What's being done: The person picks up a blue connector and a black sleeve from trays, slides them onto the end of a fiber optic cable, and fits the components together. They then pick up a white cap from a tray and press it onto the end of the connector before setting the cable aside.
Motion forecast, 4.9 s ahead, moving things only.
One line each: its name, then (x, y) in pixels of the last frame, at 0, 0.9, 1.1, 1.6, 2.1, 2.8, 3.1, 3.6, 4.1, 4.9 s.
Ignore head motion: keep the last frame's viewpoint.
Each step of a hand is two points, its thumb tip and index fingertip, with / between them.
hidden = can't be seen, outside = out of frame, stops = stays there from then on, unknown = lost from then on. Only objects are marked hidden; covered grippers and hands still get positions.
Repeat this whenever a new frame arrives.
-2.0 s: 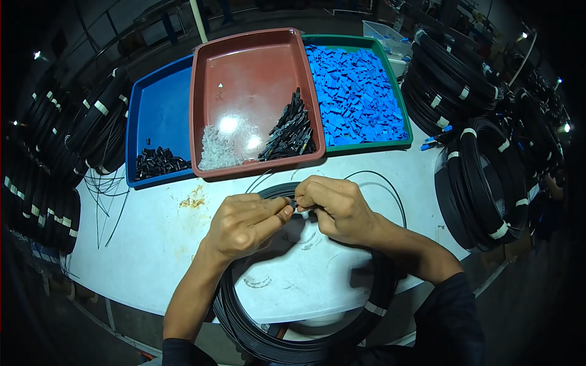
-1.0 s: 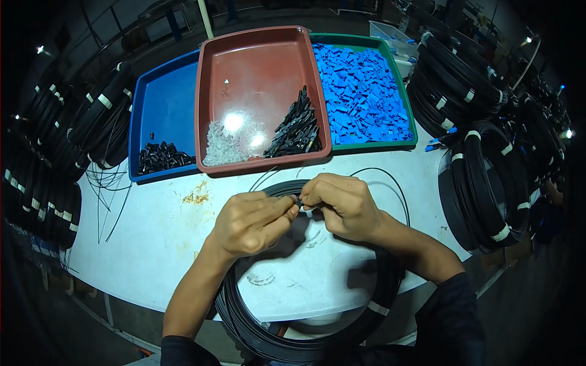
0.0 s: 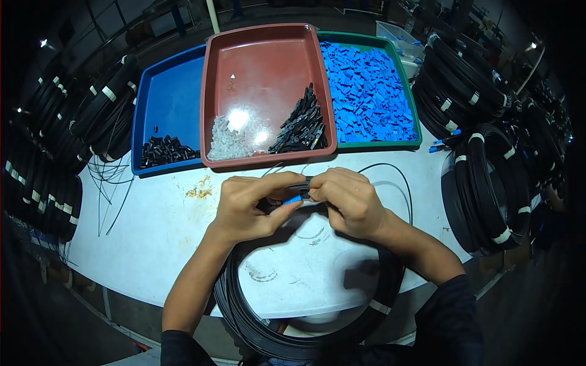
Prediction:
blue connector housing: (292, 199) (289, 197) (288, 202) hidden hidden hidden hidden (286, 199) (302, 179) (307, 165)
left hand: (295, 201)/(297, 174) (294, 201)/(297, 172) (293, 205)/(294, 177) (297, 205)/(301, 192) (296, 206)/(287, 209) (291, 208)/(300, 194) (296, 204)/(289, 201) (297, 201)/(286, 147) (202, 161)/(177, 126) (261, 355)/(252, 321)
right hand: (325, 192)/(319, 194) (322, 193)/(319, 194) (323, 199)/(321, 196) (320, 200)/(317, 200) (317, 194)/(314, 192) (319, 197)/(316, 195) (319, 205)/(321, 203) (314, 194)/(317, 190) (322, 184)/(318, 171) (317, 205)/(309, 166)

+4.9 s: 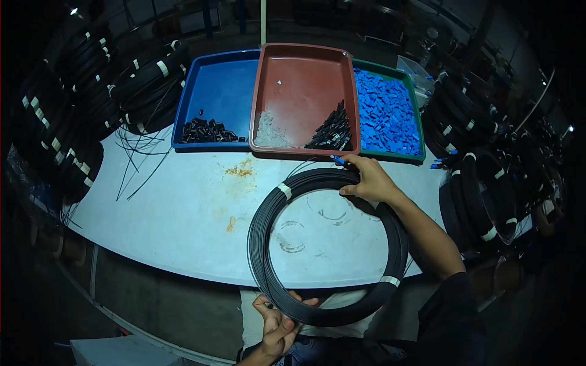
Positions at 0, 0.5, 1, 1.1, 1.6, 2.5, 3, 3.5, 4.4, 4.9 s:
coil of black fiber optic cable: (327, 246) (312, 263) (331, 274) (336, 274) (326, 264) (324, 272) (318, 270) (312, 266) (312, 262) (311, 249)
blue connector housing: (338, 160) (336, 169) (356, 196) (361, 203) (383, 236) (388, 141) (386, 141) (399, 163) (416, 199) (404, 189)
left hand: (286, 319)/(276, 290) (249, 321)/(266, 313) (251, 360)/(224, 358) (293, 362)/outside (311, 346)/(314, 354) (307, 327)/(329, 335) (306, 330)/(331, 327) (297, 327)/(330, 328) (303, 336)/(327, 327) (288, 326)/(323, 294)
right hand: (342, 193)/(339, 162) (334, 198)/(335, 158) (336, 163)/(377, 104) (339, 174)/(354, 152) (370, 217)/(392, 190) (444, 197)/(435, 175) (437, 87)/(436, 85) (365, 130)/(366, 131) (330, 163)/(332, 165) (286, 162)/(286, 162)

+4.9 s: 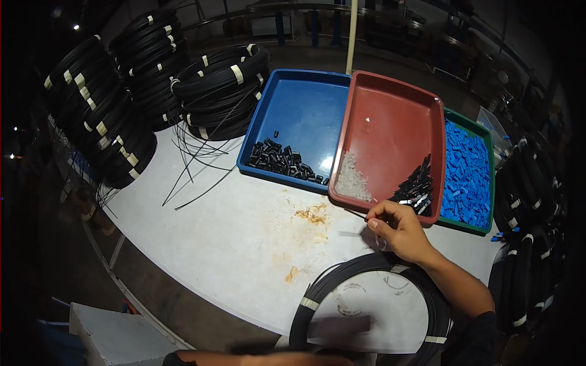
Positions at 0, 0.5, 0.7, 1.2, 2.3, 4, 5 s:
coil of black fiber optic cable: (370, 320) (368, 314) (366, 315) (365, 315) (366, 316) hidden (392, 327)
blue connector housing: (475, 282) (469, 272) (468, 271) (466, 271) (466, 270) hidden (497, 280)
short black connector boot: hidden hidden hidden hidden hidden (300, 161) (406, 197)
left hand: outside (256, 155)/(268, 151) (260, 145)/(275, 137) (272, 144)/(281, 137) (283, 156)/(291, 152) (302, 167)/(307, 162) (401, 201)/(403, 190)
right hand: (369, 224)/(369, 224) (359, 236)/(355, 229) (356, 243)/(353, 238) (355, 245)/(353, 239) (354, 247)/(352, 244) unknown

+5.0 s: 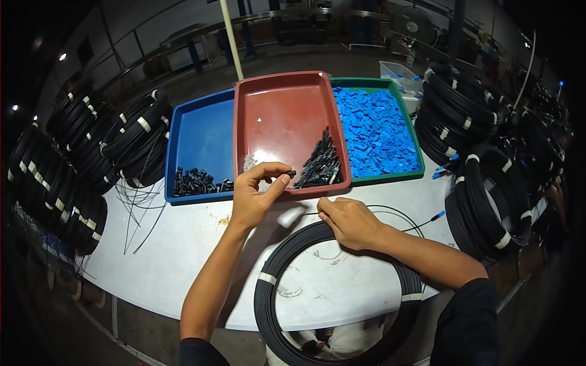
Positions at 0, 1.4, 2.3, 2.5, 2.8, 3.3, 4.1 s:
coil of black fiber optic cable: (338, 296) (343, 283) stops
short black connector boot: (290, 174) (326, 210) (338, 216) (338, 212) (338, 221) hidden hidden
left hand: (285, 179)/(286, 169) (323, 218)/(322, 207) (328, 225)/(332, 214) (325, 220)/(326, 211) (328, 224)/(329, 219) (329, 226)/(329, 222) (324, 218)/(327, 211)
right hand: (321, 215)/(325, 211) (353, 209)/(351, 205) (348, 219)/(348, 213) (349, 215)/(349, 209) (343, 225)/(342, 214) (342, 228)/(341, 219) (345, 224)/(344, 218)

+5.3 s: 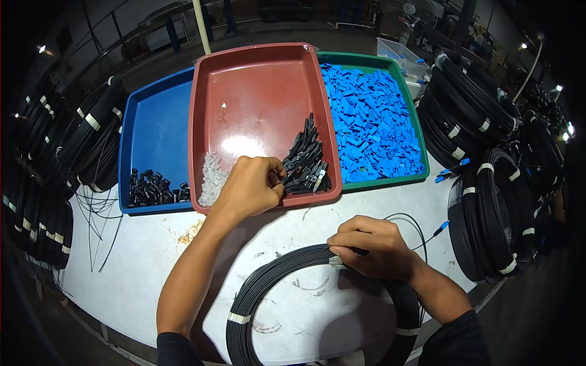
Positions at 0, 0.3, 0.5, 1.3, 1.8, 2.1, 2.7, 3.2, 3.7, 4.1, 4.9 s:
coil of black fiber optic cable: (323, 316) (322, 317) (323, 318) (326, 334) (329, 335) (326, 334) (327, 335) (327, 335) (328, 336) (327, 336) (332, 339)
blue connector housing: (444, 225) (444, 225) (445, 226) (458, 245) stops
long black connector body: (277, 178) (283, 171) (289, 170) (294, 217) (305, 239) (304, 242) (308, 241) (313, 254) (325, 253) (325, 253) (321, 260)
left hand: (281, 188)/(279, 176) (281, 181)/(277, 179) (289, 178)/(281, 185) (298, 233)/(298, 201) (305, 253)/(305, 226) (304, 258)/(300, 234) (301, 253)/(293, 234) (308, 261)/(313, 252) (309, 266)/(315, 263) (310, 266)/(316, 264) (324, 267)/(322, 253)
right hand: (336, 251)/(334, 246) (336, 251)/(334, 246) (336, 251)/(334, 246) (337, 255)/(335, 250) (338, 257)/(335, 250) (339, 258)/(334, 252) (339, 257)/(335, 250) (339, 252)/(338, 246) (340, 254)/(336, 247) (339, 251)/(332, 244) (345, 260)/(337, 253)

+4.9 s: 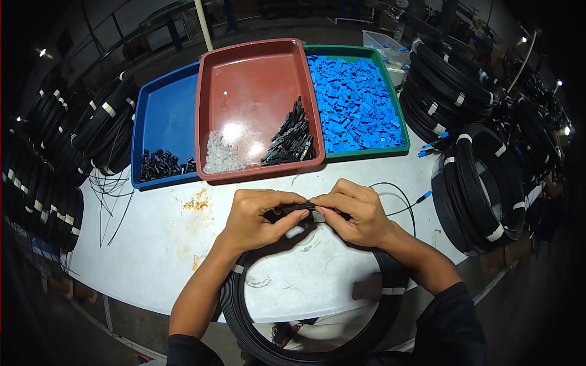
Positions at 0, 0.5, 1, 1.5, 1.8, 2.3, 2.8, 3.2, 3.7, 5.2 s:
long black connector body: (301, 207) (299, 209) (297, 202) (302, 207) (304, 209) (310, 207) (312, 210) (312, 211) (313, 211) (305, 198)
left hand: (304, 213)/(302, 200) (302, 215)/(300, 202) (299, 209)/(295, 198) (303, 216)/(300, 205) (305, 218)/(302, 205) (305, 216)/(303, 204) (306, 218)/(303, 213) (304, 218)/(301, 215) (305, 221)/(303, 214) (297, 206)/(293, 195)
right hand: (323, 209)/(314, 200) (318, 214)/(313, 201) (323, 205)/(318, 194) (322, 210)/(318, 203) (321, 213)/(320, 201) (322, 208)/(323, 199) (320, 211)/(323, 204) (320, 211)/(324, 206) (319, 211)/(323, 206) (332, 204)/(322, 196)

